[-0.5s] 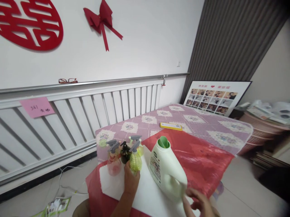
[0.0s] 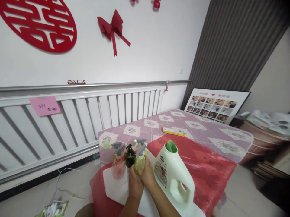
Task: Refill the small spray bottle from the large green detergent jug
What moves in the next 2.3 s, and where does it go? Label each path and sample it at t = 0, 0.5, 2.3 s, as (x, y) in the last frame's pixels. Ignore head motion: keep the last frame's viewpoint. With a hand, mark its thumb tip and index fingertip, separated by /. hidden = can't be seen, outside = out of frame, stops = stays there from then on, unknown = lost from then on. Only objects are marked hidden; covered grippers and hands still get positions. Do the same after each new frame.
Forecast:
left hand: (140, 173)/(134, 164) (140, 175)/(135, 165) (134, 202)/(134, 196)
right hand: (139, 168)/(144, 155) (139, 164)/(145, 155) outside/(152, 215)

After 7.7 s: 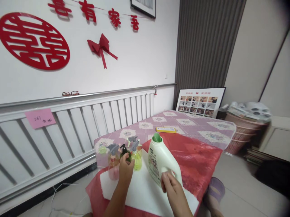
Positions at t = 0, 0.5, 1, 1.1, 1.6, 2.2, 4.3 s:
round yellow-green spray bottle: (137, 161) (138, 162) (139, 179) (142, 189) (147, 203) (147, 206) (150, 207)
gray trigger spray head: (135, 146) (135, 147) (133, 158) (134, 167) (140, 183) (141, 187) (152, 192)
left hand: (133, 158)/(128, 153) (137, 154)/(134, 153) (135, 167)/(133, 165) (137, 176)/(134, 173) (141, 197)/(141, 183) (145, 201)/(144, 186) unknown

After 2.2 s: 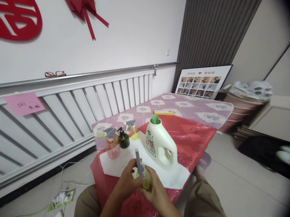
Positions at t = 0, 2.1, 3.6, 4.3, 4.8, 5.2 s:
round yellow-green spray bottle: (145, 179) (147, 181) hidden (150, 183) (137, 164) (137, 163)
gray trigger spray head: (139, 165) (150, 169) (112, 165) stops
right hand: (144, 186)/(144, 166) (147, 173)/(146, 165) (119, 161)/(113, 159) (173, 151)/(175, 145) (170, 147)/(170, 143) (165, 147)/(167, 144)

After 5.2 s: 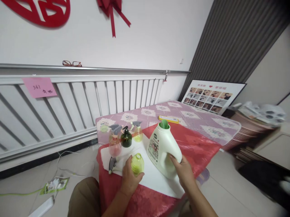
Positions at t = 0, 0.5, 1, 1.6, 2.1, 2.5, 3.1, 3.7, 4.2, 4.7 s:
large pale green detergent jug: (164, 150) (170, 149) (181, 167) (184, 177) (183, 178) (183, 175) (183, 172) (185, 171) (184, 170) (184, 169)
right hand: (170, 154)/(171, 151) (179, 150)/(179, 149) (185, 159)/(184, 155) (184, 169)/(182, 165) (182, 167)/(180, 164) (180, 163)/(182, 159) (179, 162)/(182, 160) (179, 161)/(184, 158) stops

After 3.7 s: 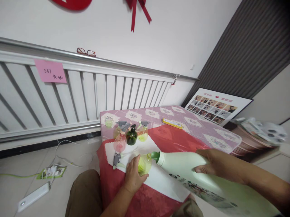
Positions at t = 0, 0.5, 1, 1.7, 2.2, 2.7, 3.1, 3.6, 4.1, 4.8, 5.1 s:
large pale green detergent jug: (204, 180) (204, 179) (205, 178) (204, 177) (204, 177) (204, 177) (203, 177) stops
right hand: (195, 168)/(199, 166) (195, 167)/(199, 165) (195, 166)/(199, 164) (195, 166)/(198, 164) (194, 165)/(198, 163) (194, 165)/(198, 163) (194, 164)/(197, 163) stops

